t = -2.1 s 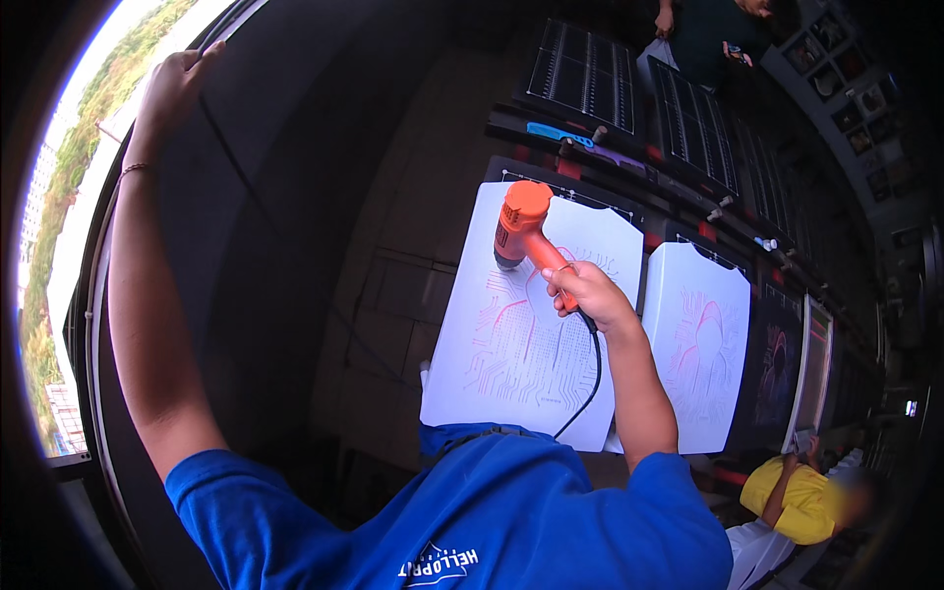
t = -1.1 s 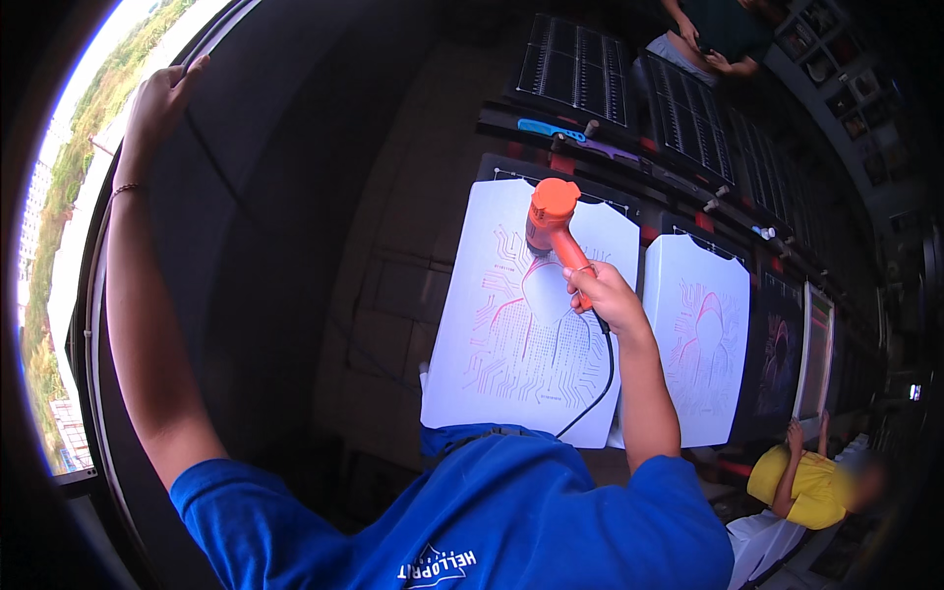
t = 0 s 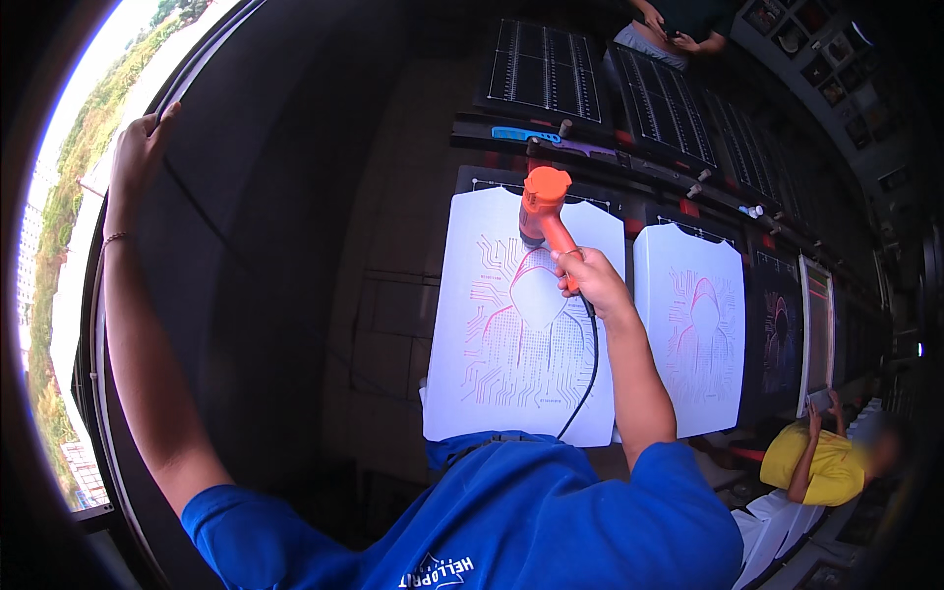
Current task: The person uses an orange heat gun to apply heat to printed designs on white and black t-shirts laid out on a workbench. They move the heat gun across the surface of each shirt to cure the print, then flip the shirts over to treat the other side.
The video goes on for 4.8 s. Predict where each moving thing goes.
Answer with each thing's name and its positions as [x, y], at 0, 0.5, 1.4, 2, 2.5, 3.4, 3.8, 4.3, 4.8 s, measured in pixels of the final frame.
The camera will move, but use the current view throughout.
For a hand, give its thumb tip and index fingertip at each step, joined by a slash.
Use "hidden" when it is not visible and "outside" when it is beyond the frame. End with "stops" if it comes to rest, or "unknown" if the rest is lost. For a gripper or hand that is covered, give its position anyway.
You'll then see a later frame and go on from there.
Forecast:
orange heat gun: [549, 217] [532, 217] [562, 226] [571, 234] [589, 244] [599, 230] [619, 237] [616, 240] [596, 254]
right hand: [555, 253]/[554, 263] [544, 254]/[544, 263] [573, 263]/[572, 272] [583, 271]/[581, 281] [599, 283]/[596, 291] [606, 264]/[601, 273] [619, 271]/[615, 279] [627, 272]/[620, 281] [605, 292]/[602, 299]

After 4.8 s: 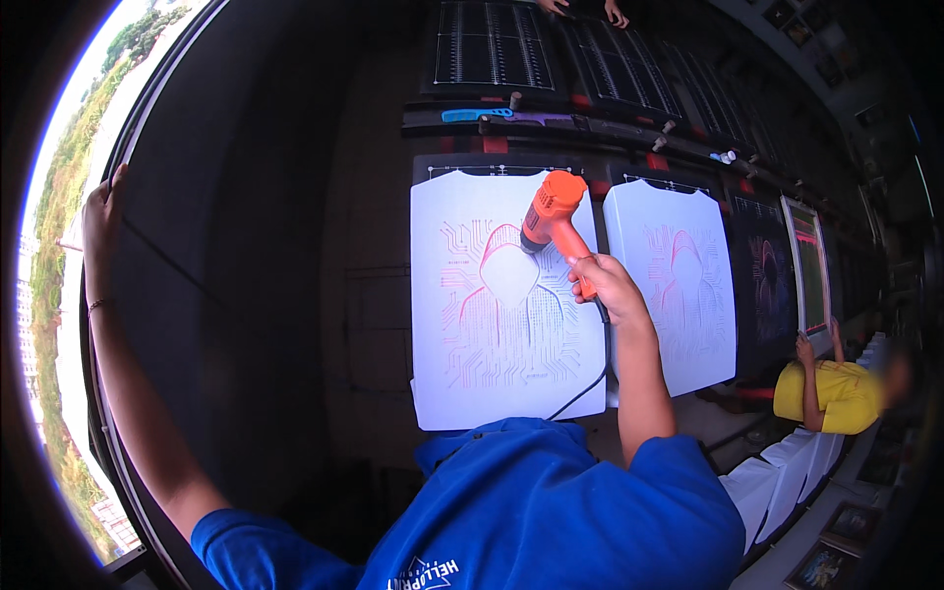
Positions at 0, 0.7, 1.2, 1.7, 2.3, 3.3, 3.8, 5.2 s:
orange heat gun: [558, 223] [583, 218] [584, 226] [573, 247] [505, 233] [443, 254] [459, 270] [457, 277]
left hand: [119, 167]/[109, 204] [114, 162]/[106, 200] [116, 159]/[105, 197] [116, 158]/[104, 194] [121, 155]/[108, 197] [123, 157]/[114, 195] [122, 161]/[113, 195] [125, 154]/[116, 186]
right hand: [571, 260]/[570, 267] [583, 252]/[581, 261] [579, 260]/[578, 269] [582, 287]/[580, 295] [522, 271]/[523, 277] [468, 296]/[473, 300] [488, 302]/[494, 308] [480, 322]/[485, 328]

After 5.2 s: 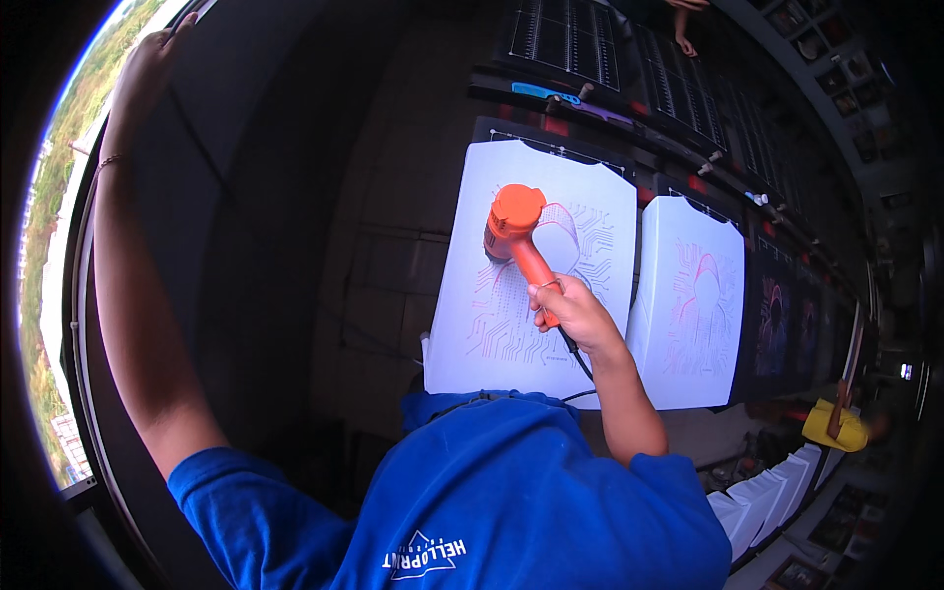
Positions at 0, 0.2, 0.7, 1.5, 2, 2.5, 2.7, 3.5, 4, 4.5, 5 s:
orange heat gun: [518, 239] [500, 259] [529, 245] [542, 257] [572, 271] [549, 276] [557, 285] [542, 326] [523, 305] [496, 303] [492, 311]
black power cord: [193, 130] [197, 132] [197, 134] [193, 133] [181, 153] [160, 207] [164, 199] [172, 200] [173, 194] [172, 206] [171, 214]
left hand: [193, 21]/[167, 58] [196, 22]/[173, 50] [192, 25]/[170, 54] [187, 23]/[170, 51] [167, 47]/[143, 84] [125, 100]/[115, 136] [127, 93]/[119, 117] [124, 97]/[114, 110] [122, 93]/[112, 113] [99, 128]/[120, 88] [95, 133]/[119, 89]
right hand: [534, 288]/[531, 297] [528, 306]/[527, 312] [546, 292]/[545, 299] [555, 305]/[550, 311] [578, 315]/[572, 318] [566, 322]/[560, 324] [572, 329]/[565, 332] [573, 367]/[568, 368] [552, 351]/[548, 353] [529, 344]/[527, 344] [523, 357]/[521, 358]

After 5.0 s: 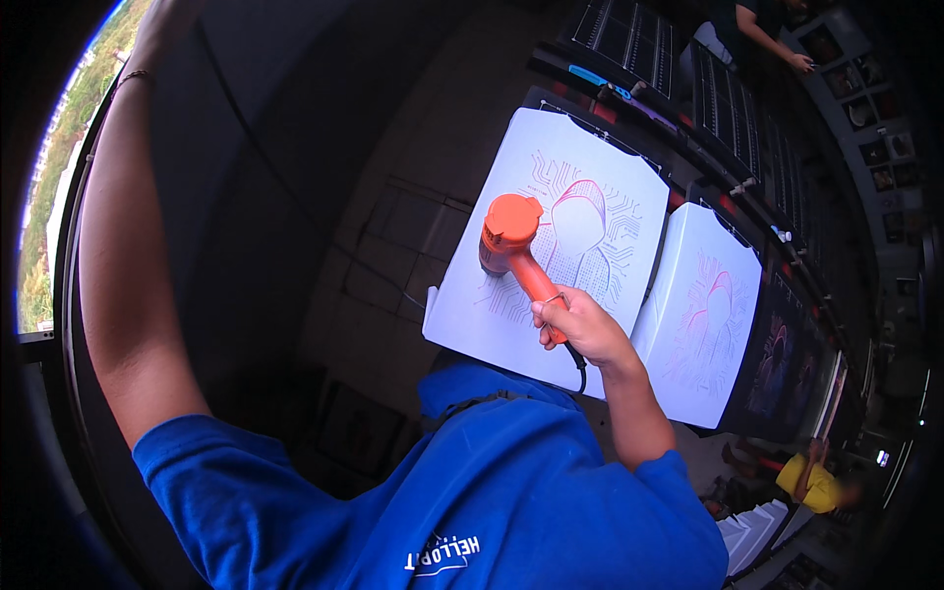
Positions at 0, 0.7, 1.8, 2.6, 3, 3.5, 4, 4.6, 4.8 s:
orange heat gun: [515, 252] [528, 259] [536, 301] [565, 304] [582, 315] [600, 249] [612, 254] [634, 249] [635, 251]
black power cord: [221, 86] [221, 85] [220, 81] [215, 74] [210, 80] [478, 29] [593, 150] [596, 160] [596, 169]
left hand: outside outside outside outside outside [334, 42]/[326, 50] [499, 139]/[485, 143] [542, 165]/[544, 144] [539, 182]/[546, 155]
right hand: [537, 304]/[533, 309] [540, 313]/[538, 317] [562, 348]/[558, 353] [581, 359]/[577, 360] [601, 365]/[594, 367] [611, 299]/[602, 306] [618, 307]/[608, 313] [632, 296]/[622, 298] [634, 298]/[623, 304]

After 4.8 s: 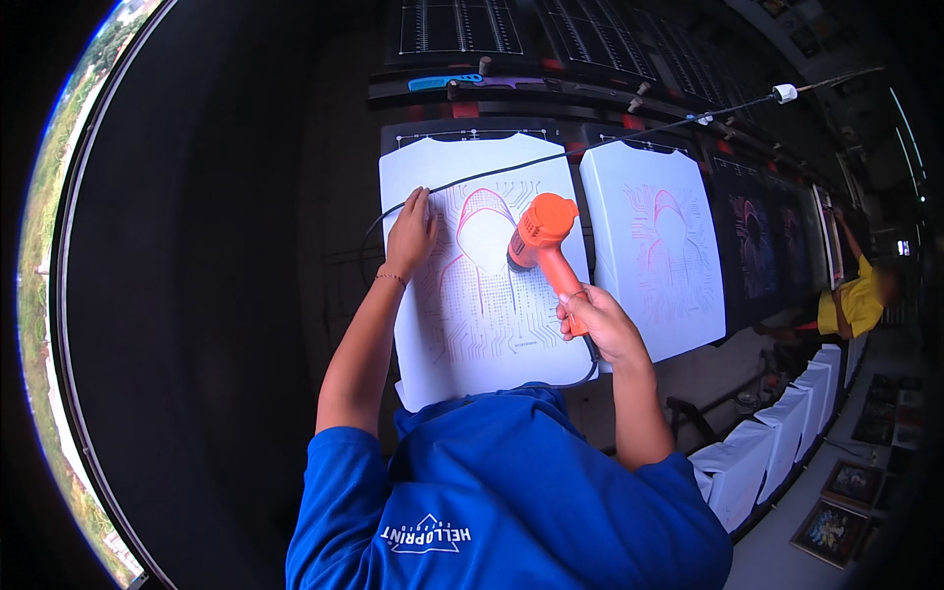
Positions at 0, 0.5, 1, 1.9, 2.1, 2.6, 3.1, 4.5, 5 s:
orange heat gun: [546, 248] [570, 245] [576, 250] [584, 262] [576, 239] [552, 215] [552, 187] [655, 307] [771, 364]
black power cord: [479, 176] [480, 193] [485, 190] [410, 218] [399, 215] [387, 229] [401, 242] [450, 223] [464, 243]
left hand: [433, 220]/[426, 190] [450, 276]/[431, 245] [457, 202]/[454, 191] [288, 304]/[287, 307] [266, 309]/[266, 311] [257, 325]/[254, 324] [257, 343]/[252, 333] [314, 372]/[313, 369] [367, 355]/[355, 353]
right hand: [564, 297]/[560, 302] [582, 294]/[577, 298] [585, 297]/[578, 301] [591, 312]/[584, 315] [585, 288]/[577, 291] [565, 261]/[559, 269] [549, 232]/[544, 237] [648, 367]/[639, 357] [751, 392]/[754, 378]

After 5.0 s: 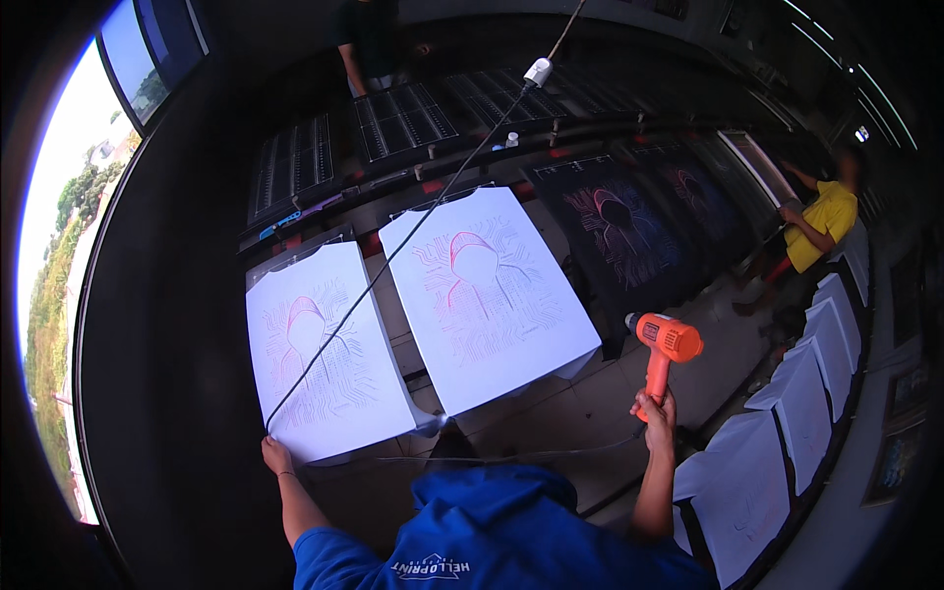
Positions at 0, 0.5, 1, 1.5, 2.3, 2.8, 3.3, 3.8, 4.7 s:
orange heat gun: [662, 350] [624, 228] [526, 183] [506, 183] [506, 181] [480, 187] [486, 193] [503, 206] [518, 190]
black power cord: [327, 342] [334, 334] [334, 334] [278, 269] [112, 481] [194, 396] [286, 348] [323, 377] [342, 379]
left hand: [268, 434]/[265, 435] [444, 376]/[438, 362] [414, 307]/[398, 287] [248, 344]/[246, 355] [150, 533]/[150, 547] [231, 439]/[227, 448] [279, 419]/[277, 422] [317, 434]/[299, 437] [329, 431]/[306, 439]
right hand: [643, 395]/[648, 376] [631, 269]/[625, 262] [543, 206]/[547, 216] [519, 199]/[522, 212] [515, 199]/[520, 213] [495, 205]/[499, 217] [502, 211]/[507, 222] [521, 224]/[526, 236] [529, 212]/[534, 224]

